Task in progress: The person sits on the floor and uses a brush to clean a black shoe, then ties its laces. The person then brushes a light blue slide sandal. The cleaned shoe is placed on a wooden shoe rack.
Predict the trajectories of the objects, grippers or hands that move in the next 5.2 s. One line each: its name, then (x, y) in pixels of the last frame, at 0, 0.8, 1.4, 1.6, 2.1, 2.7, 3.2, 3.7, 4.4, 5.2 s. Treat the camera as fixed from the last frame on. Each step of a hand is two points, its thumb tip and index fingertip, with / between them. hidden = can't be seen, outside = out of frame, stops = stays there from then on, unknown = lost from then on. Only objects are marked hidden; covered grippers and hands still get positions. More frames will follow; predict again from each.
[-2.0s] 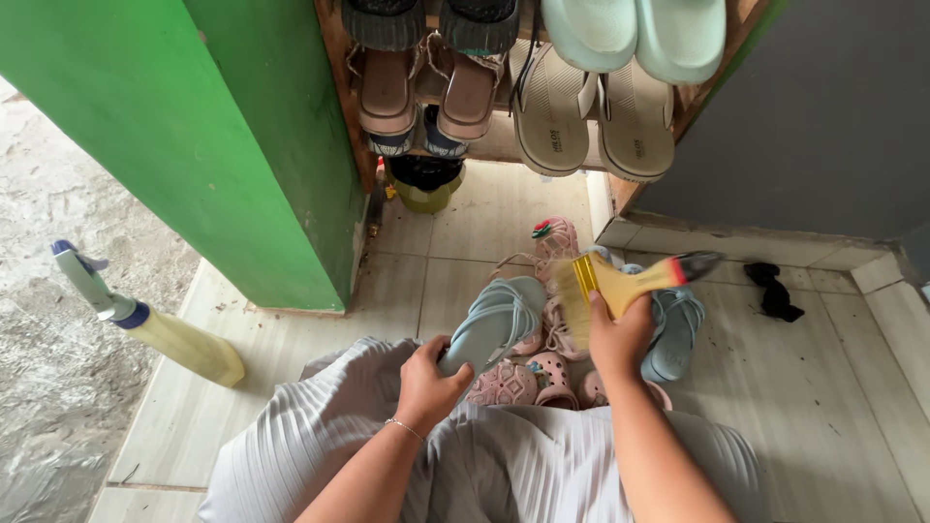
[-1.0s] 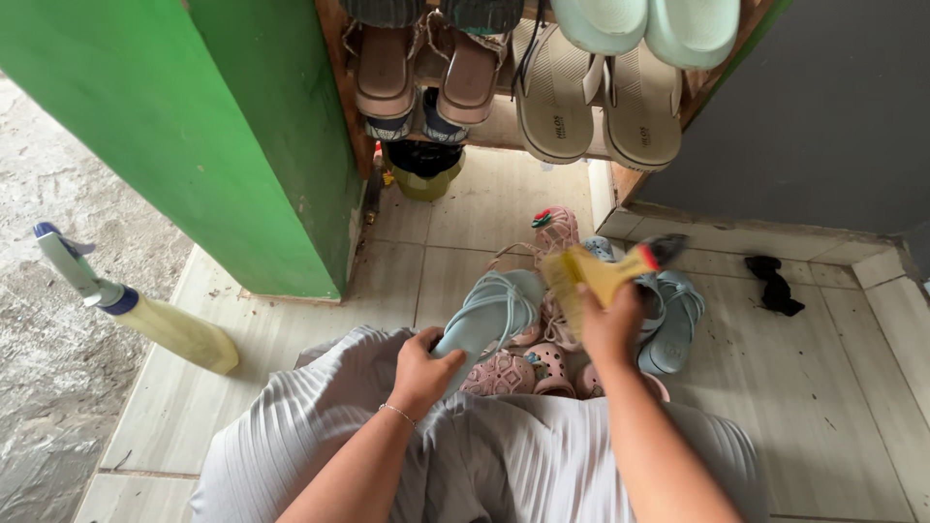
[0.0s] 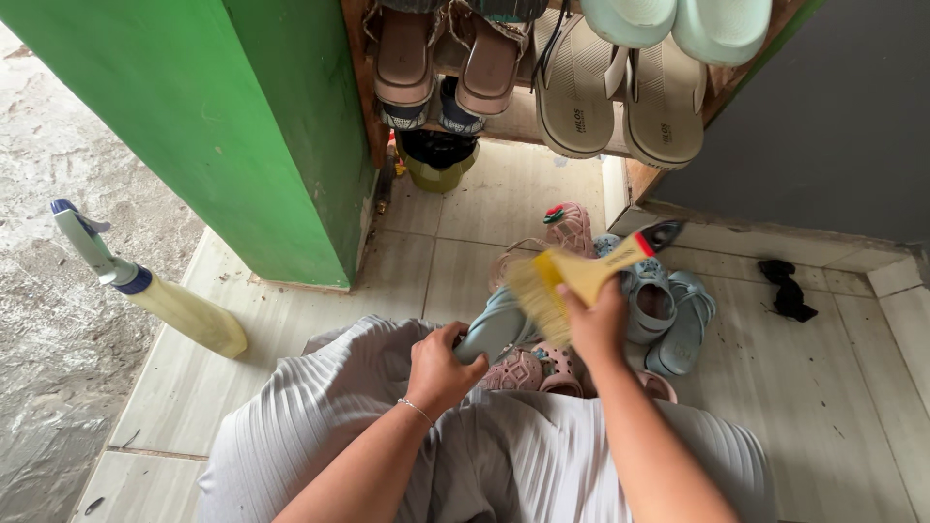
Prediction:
light blue slide sandal: (497, 324) (509, 327) (481, 316) (488, 311) (486, 324) (483, 319) (501, 311) (478, 323) (483, 316) (487, 323)
wide wooden-handled paintbrush: (581, 276) (613, 276) (587, 288) (575, 280) (567, 289) (580, 283) (613, 280) (582, 293) (577, 289) (595, 281)
left hand: (483, 356)/(469, 334) (483, 368)/(478, 338) (474, 340)/(464, 328) (473, 339)/(468, 329) (479, 348)/(473, 334) (478, 340)/(471, 331) (484, 350)/(469, 323) (438, 306)/(463, 329) (432, 305)/(462, 327) (441, 307)/(467, 330)
right hand: (561, 287)/(583, 270) (583, 283)/(606, 269) (566, 294)/(586, 274) (554, 291)/(575, 275) (548, 298)/(566, 283) (557, 292)/(576, 274) (590, 284)/(617, 270) (568, 303)/(584, 282) (556, 300)/(574, 280) (575, 287)/(595, 268)

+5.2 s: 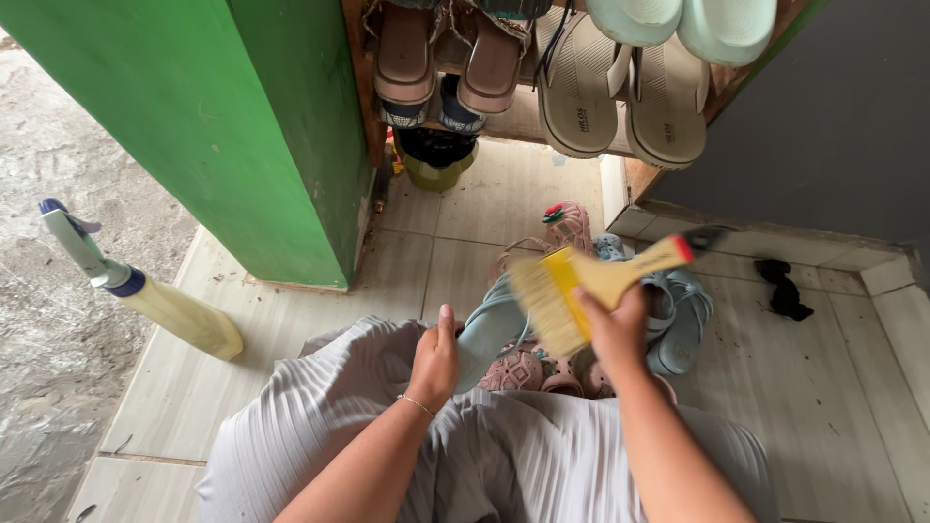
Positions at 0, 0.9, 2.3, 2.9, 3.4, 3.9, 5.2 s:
light blue slide sandal: (490, 325) (494, 321) (473, 342) (482, 321) (442, 265) (508, 261) (489, 312)
wide wooden-handled paintbrush: (599, 283) (607, 276) (547, 305) (577, 290) (551, 312) (529, 325) (520, 332)
left hand: (444, 310)/(469, 333) (442, 304)/(471, 329) (441, 305)/(462, 340) (441, 311)/(465, 334) (458, 312)/(457, 305) (492, 339)/(498, 328) (456, 345)/(464, 280)
right hand: (579, 290)/(598, 271) (582, 285)/(606, 267) (532, 318)/(544, 295) (558, 298)/(575, 278) (558, 321)/(552, 292) (523, 351)/(516, 309) (553, 357)/(536, 331)

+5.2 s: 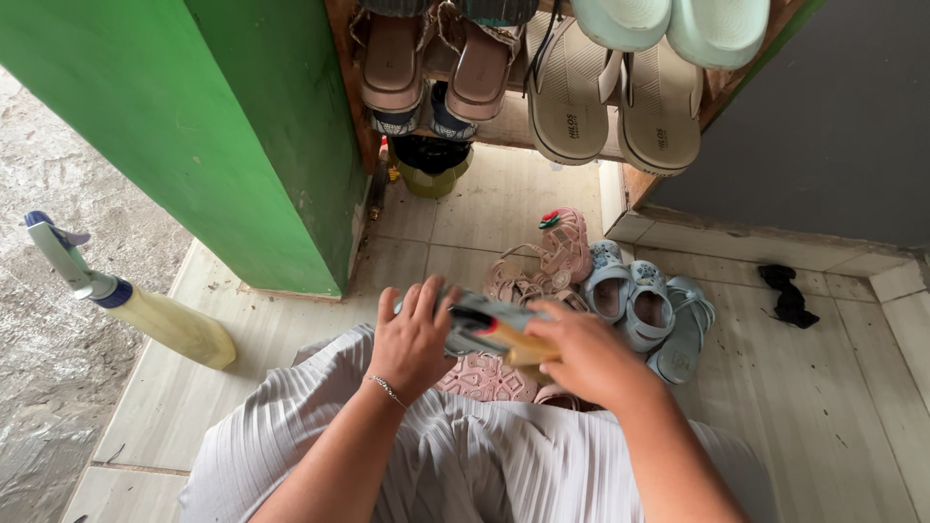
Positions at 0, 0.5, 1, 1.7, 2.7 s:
light blue slide sandal: (480, 320) (478, 328) (492, 334) (473, 335) (484, 342)
wide wooden-handled paintbrush: (511, 340) (582, 292) (586, 295) (552, 306) (576, 301)
left hand: (448, 353)/(454, 288) (468, 371)/(454, 295) (452, 357)/(473, 303) (466, 374)/(447, 304) (471, 342)/(491, 363)
right hand: (545, 365)/(528, 338) (566, 303)/(580, 281) (568, 303)/(588, 281) (538, 315)/(553, 294) (552, 308)/(571, 293)

